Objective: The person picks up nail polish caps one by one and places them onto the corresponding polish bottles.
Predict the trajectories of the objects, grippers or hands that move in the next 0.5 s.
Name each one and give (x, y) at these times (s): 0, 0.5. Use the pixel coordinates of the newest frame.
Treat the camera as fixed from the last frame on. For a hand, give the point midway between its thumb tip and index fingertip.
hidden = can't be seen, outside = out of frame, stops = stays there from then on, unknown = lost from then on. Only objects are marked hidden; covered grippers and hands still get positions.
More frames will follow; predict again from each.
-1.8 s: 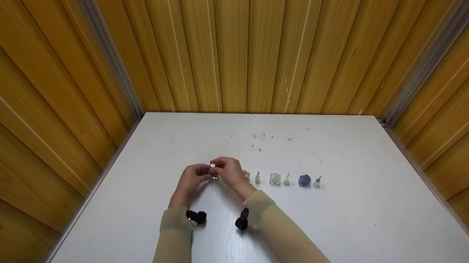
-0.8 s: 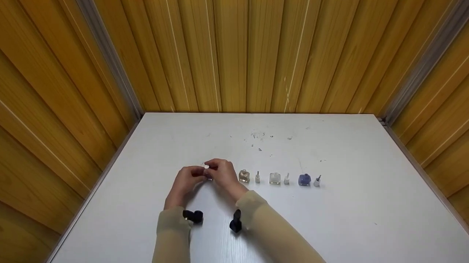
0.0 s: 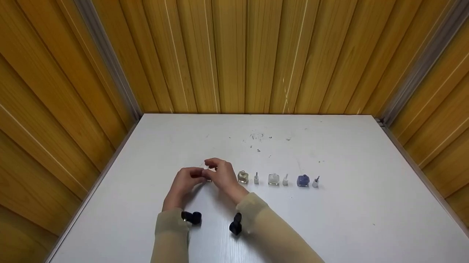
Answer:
right hand: (208, 168) (217, 161)

